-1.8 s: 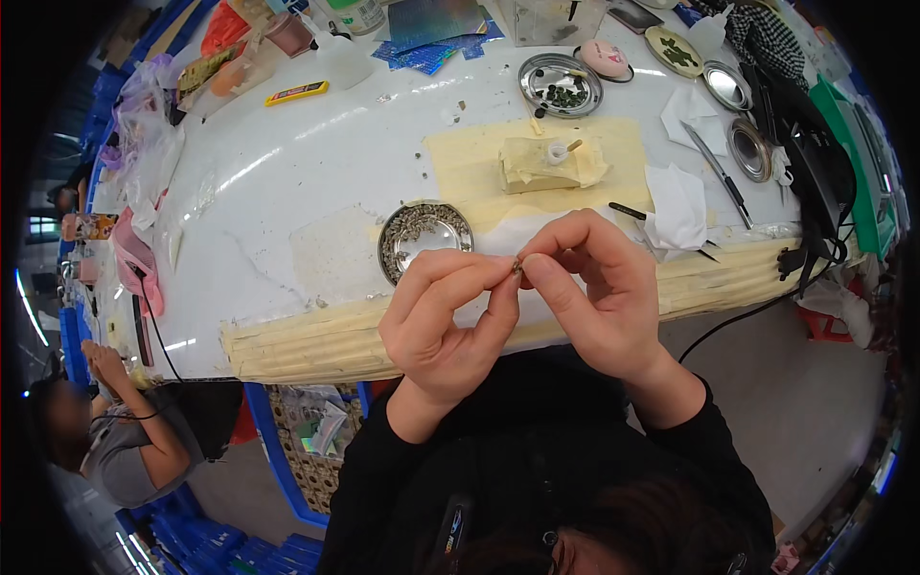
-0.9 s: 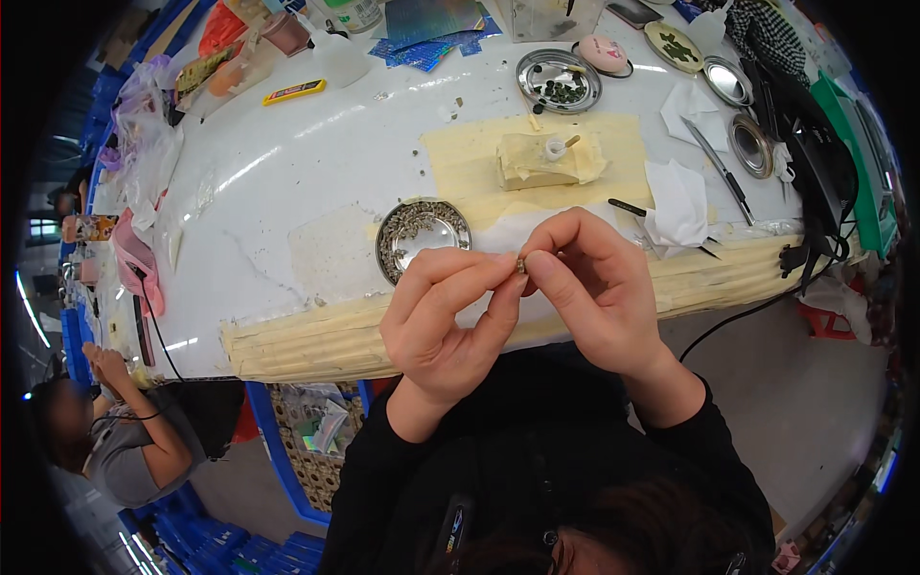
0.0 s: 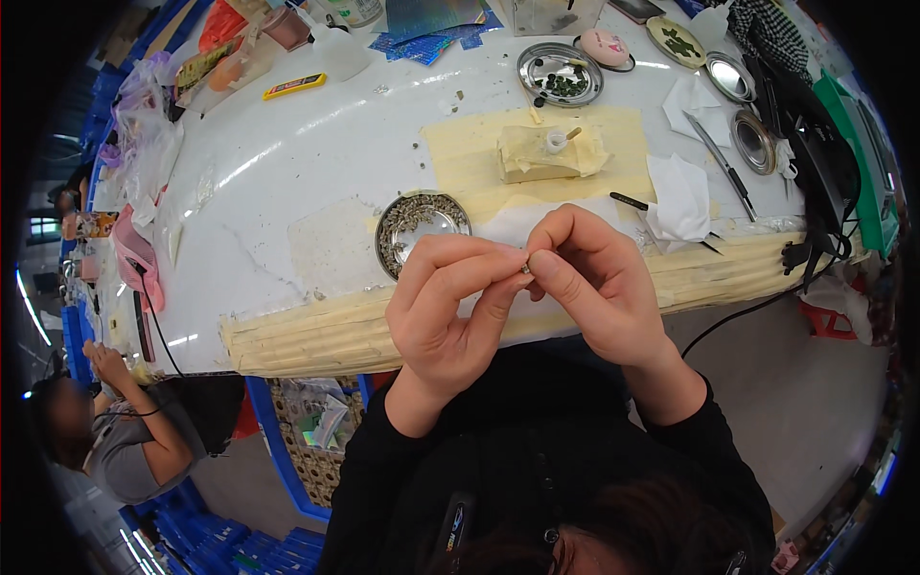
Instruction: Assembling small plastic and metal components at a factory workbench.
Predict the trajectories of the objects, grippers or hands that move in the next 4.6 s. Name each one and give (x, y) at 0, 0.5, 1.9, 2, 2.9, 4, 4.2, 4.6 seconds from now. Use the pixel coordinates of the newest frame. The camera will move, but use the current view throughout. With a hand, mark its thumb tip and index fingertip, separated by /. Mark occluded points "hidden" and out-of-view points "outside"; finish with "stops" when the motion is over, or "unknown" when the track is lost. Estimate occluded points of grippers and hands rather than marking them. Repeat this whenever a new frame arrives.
small metal jewelry component: (526, 267) (536, 261) (547, 257) (546, 258) (534, 249) (537, 251) (536, 246) (527, 247)
left hand: (522, 272)/(513, 255) (529, 264)/(521, 249) (533, 263)/(529, 246) (533, 263)/(529, 246) (521, 255)/(520, 233) (523, 259)/(522, 239) (524, 257)/(523, 237) (514, 258)/(512, 246)
right hand: (536, 261)/(528, 263) (546, 255)/(547, 254) (556, 260)/(557, 244) (554, 261)/(557, 246) (545, 266)/(545, 243) (545, 258)/(548, 251) (546, 254)/(549, 246) (539, 256)/(542, 238)

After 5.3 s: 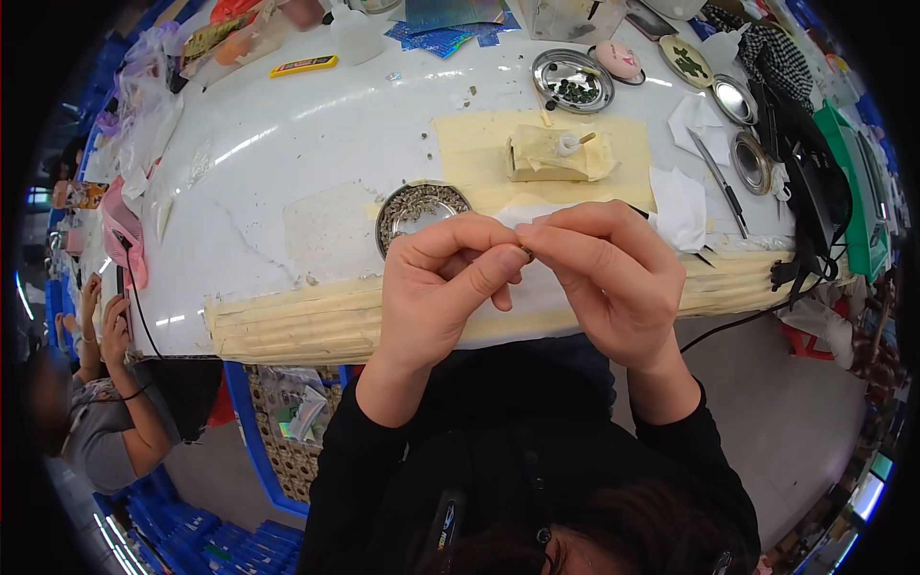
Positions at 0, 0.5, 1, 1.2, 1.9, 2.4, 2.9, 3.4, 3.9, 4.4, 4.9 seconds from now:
small metal jewelry component: (528, 254) (526, 259) (525, 264) (529, 270) (532, 288) (535, 284) (541, 282) (542, 284) (536, 272) stops
left hand: (508, 257)/(517, 246) (499, 259)/(505, 238) (512, 280)/(515, 257) (519, 288)/(516, 264) (517, 294)/(519, 275) (513, 290)/(521, 273) (520, 288)/(528, 268) (523, 290)/(531, 269) (514, 281)/(521, 260) stops
right hand: (549, 254)/(529, 226) (546, 261)/(515, 226) (537, 267)/(541, 256) (537, 277)/(541, 263) (545, 286)/(529, 278) (546, 283)/(538, 277) (553, 275)/(542, 276) (551, 273)/(538, 277) (548, 265)/(537, 267) (548, 266)/(534, 267) (544, 275)/(548, 272)

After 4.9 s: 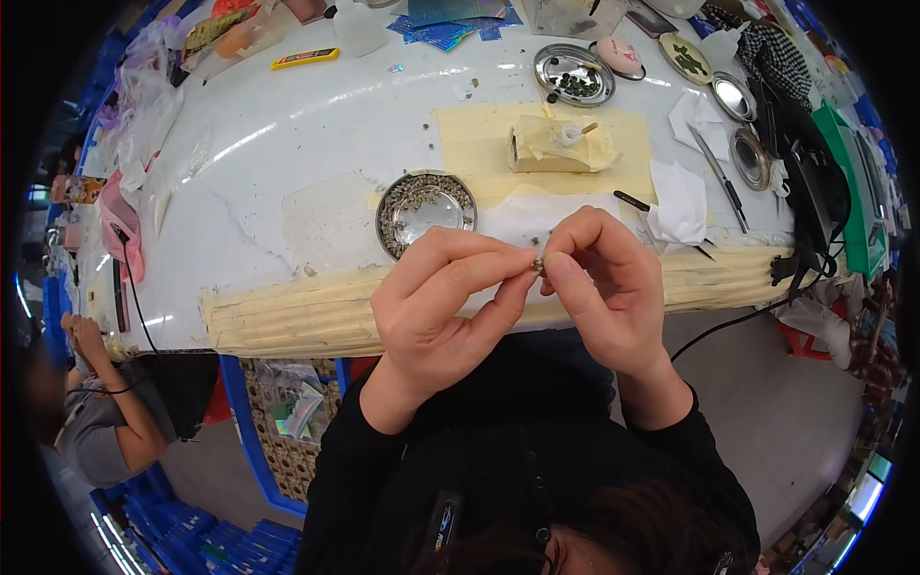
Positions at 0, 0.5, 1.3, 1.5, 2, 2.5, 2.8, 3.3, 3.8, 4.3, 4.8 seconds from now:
small metal jewelry component: (538, 264) (540, 266) (535, 260) (539, 261) (537, 259) (536, 268) (531, 267) (532, 269) (533, 273) (530, 273) (517, 237)
left hand: (518, 271)/(523, 251) (522, 274)/(530, 252) (516, 263)/(523, 247) (519, 266)/(530, 246) (520, 265)/(526, 244) (517, 277)/(525, 253) (512, 267)/(522, 249) (513, 275)/(520, 257) (514, 280)/(520, 263) (514, 279)/(520, 262) (510, 250)/(509, 224)
right hand: (547, 264)/(550, 261) (547, 270)/(559, 263) (540, 265)/(535, 253) (546, 265)/(533, 258) (547, 256)/(533, 257) (552, 261)/(533, 262) (539, 270)/(534, 261) (538, 267)/(536, 267) (544, 265)/(536, 273) (543, 271)/(536, 272) (611, 141)/(615, 126)

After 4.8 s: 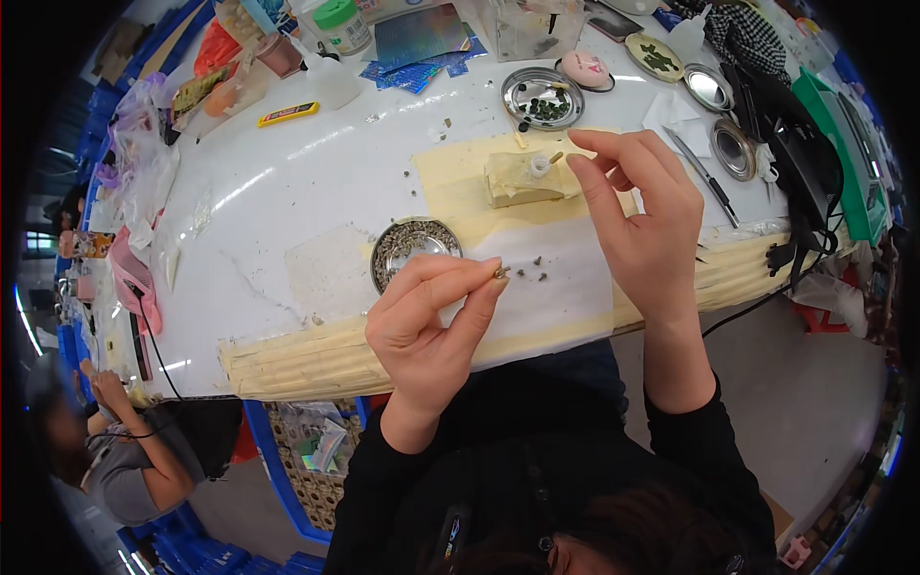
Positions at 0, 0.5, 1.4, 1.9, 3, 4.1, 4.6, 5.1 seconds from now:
glue applicator needle with tan handle: (556, 157) (572, 218) hidden hidden (541, 148) stops
right hand: (580, 166)/(582, 150) (578, 210)/(584, 198) unknown

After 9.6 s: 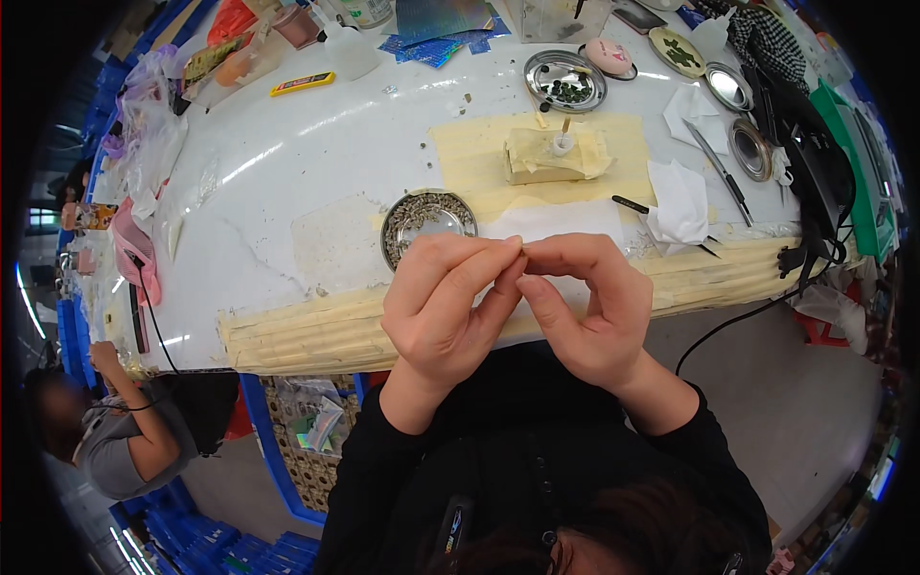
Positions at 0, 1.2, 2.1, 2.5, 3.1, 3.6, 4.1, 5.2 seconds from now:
right hand: (526, 272)/(533, 249) (534, 262)/(539, 249) (543, 257)/(540, 253) (539, 260)/(535, 248) (542, 253)/(537, 250) stops

